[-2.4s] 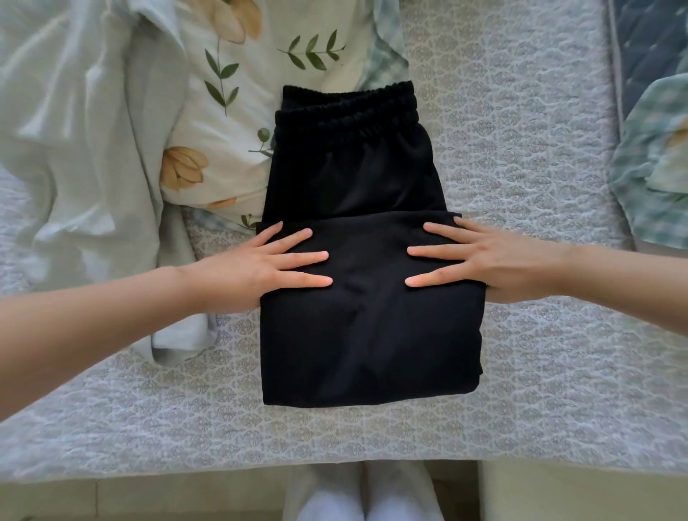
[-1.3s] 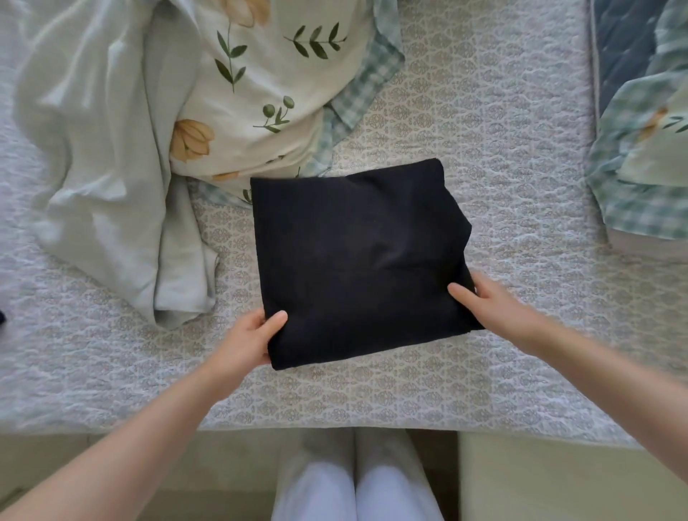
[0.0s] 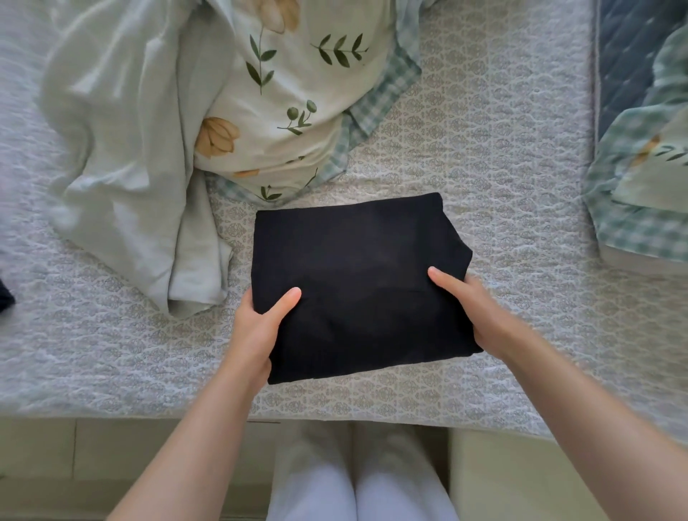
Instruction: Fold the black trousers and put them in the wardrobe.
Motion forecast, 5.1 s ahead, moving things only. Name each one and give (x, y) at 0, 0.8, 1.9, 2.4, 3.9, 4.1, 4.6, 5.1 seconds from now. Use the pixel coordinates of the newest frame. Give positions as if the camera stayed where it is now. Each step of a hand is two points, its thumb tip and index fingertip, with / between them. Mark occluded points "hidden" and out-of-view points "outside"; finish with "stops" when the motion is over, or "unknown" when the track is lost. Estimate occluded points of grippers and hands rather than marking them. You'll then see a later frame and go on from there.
black trousers: (362, 288) (215, 481) outside outside hidden hidden hidden hidden
left hand: (300, 289)/(284, 276) outside unknown
right hand: (425, 270)/(422, 263) (291, 417)/(302, 334) unknown

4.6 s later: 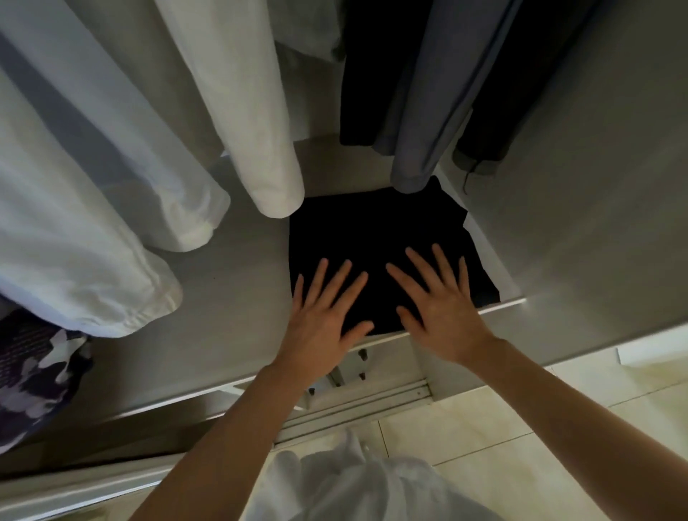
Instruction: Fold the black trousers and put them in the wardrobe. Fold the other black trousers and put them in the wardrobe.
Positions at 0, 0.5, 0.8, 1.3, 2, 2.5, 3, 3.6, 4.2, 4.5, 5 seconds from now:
black trousers: (382, 252) (397, 244) (406, 246) (406, 246) (399, 250) (399, 250) hidden hidden hidden hidden hidden
left hand: (367, 318)/(361, 272) (389, 321)/(383, 271) (400, 328)/(392, 278) (398, 328)/(389, 280) (380, 381)/(368, 363) outside outside outside outside outside outside
right hand: (400, 309)/(393, 269) (420, 300)/(409, 256) (431, 308)/(420, 264) (432, 308)/(424, 262) (415, 355)/(391, 327) outside outside outside outside outside outside

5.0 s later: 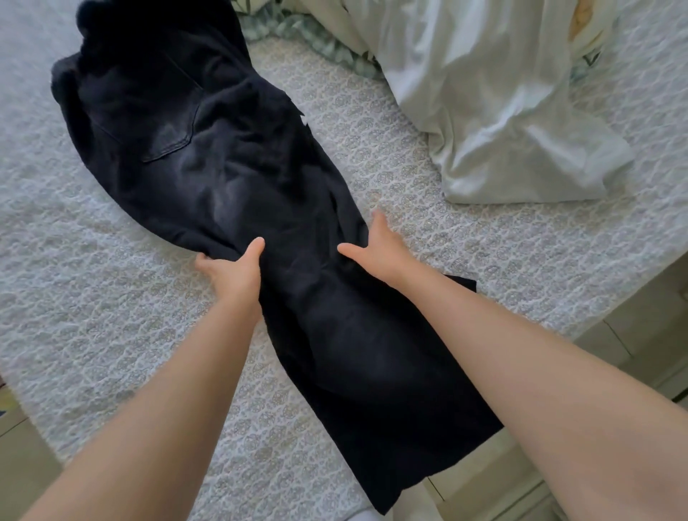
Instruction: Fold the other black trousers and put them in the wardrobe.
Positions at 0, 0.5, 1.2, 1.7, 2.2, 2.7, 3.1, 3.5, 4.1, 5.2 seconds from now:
black trousers with white drawstring: (285, 236) (324, 247) outside hidden hidden hidden hidden hidden hidden hidden
left hand: (260, 239)/(208, 253) (303, 232)/(251, 201) outside unknown
right hand: (340, 245)/(372, 215) (397, 260)/(383, 233) outside unknown

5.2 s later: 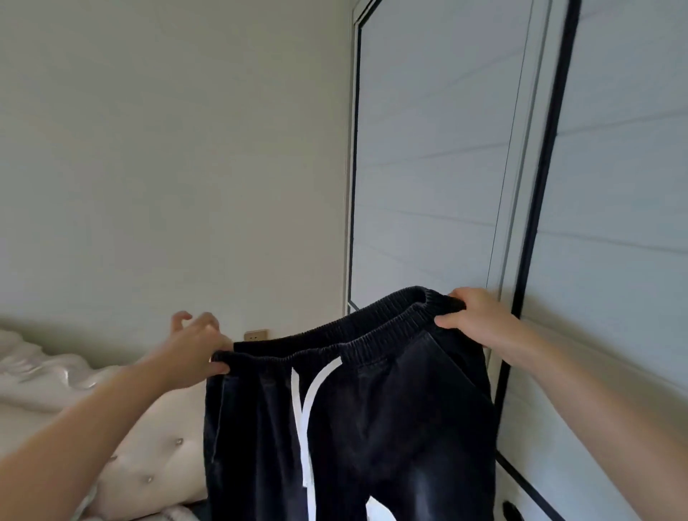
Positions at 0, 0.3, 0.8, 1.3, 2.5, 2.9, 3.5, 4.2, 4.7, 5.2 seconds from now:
black trousers with white drawstring: (355, 424) (333, 409) (314, 391) (303, 385) (378, 503) outside outside outside outside outside
left hand: (231, 361)/(230, 356) (221, 298)/(223, 291) (189, 265)/(189, 268) (148, 275)/(114, 267) (267, 448)/(210, 348) outside outside unknown
right hand: (436, 322)/(434, 306) (442, 318)/(400, 308) (432, 284)/(429, 273) (434, 244)/(430, 255) (473, 220)/(460, 208) (354, 318)/(345, 302) outside outside outside outside

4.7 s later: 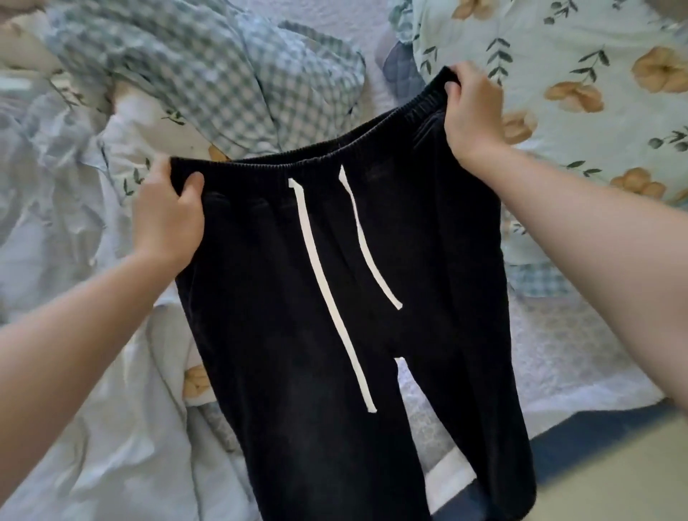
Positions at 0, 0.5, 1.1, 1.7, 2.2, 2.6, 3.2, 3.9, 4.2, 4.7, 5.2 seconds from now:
black trousers with white drawstring: (349, 317) (328, 313) (331, 307) (288, 350) (301, 351) (311, 353) (312, 361) (311, 362) (306, 359) (340, 397) (332, 413)
left hand: (196, 170)/(193, 171) (208, 193)/(193, 199) (215, 193)/(203, 202) (205, 199)/(218, 218) (210, 235)/(214, 233) (208, 232)/(211, 241) (200, 230)/(166, 217) (337, 353)/(325, 360) (313, 381)/(307, 369) (395, 430)/(375, 413) (332, 461)/(328, 434)
right hand: (457, 81)/(449, 72) (379, 143)/(381, 152) (383, 159)/(391, 165) (232, 230)/(244, 226) (325, 242)/(317, 231) (350, 293)/(363, 312) (389, 326)/(388, 341) (408, 446)/(428, 425) (466, 492)/(475, 477) outside outside

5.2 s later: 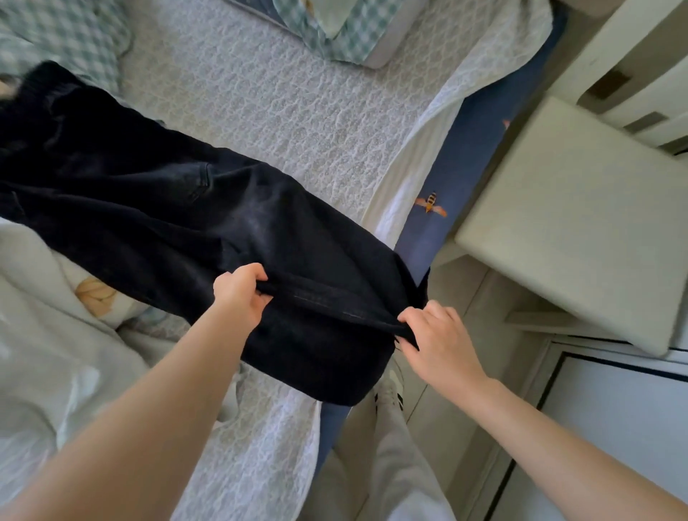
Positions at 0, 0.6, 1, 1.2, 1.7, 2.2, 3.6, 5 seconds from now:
black trousers with white drawstring: (231, 236) (208, 251) (198, 240) (198, 239) (184, 240) (180, 245) (114, 239) (151, 254)
left hand: (266, 281)/(257, 270) (222, 303)/(223, 303) (110, 198)/(85, 199) (67, 173)/(55, 186) outside outside outside (291, 376)/(282, 371)
right hand: (398, 344)/(403, 329) (394, 421)/(384, 386) (297, 368)/(308, 317) (251, 328)/(264, 283) (196, 334)/(187, 291) (243, 344)/(206, 295) (227, 363)/(209, 313) (388, 371)/(372, 354)

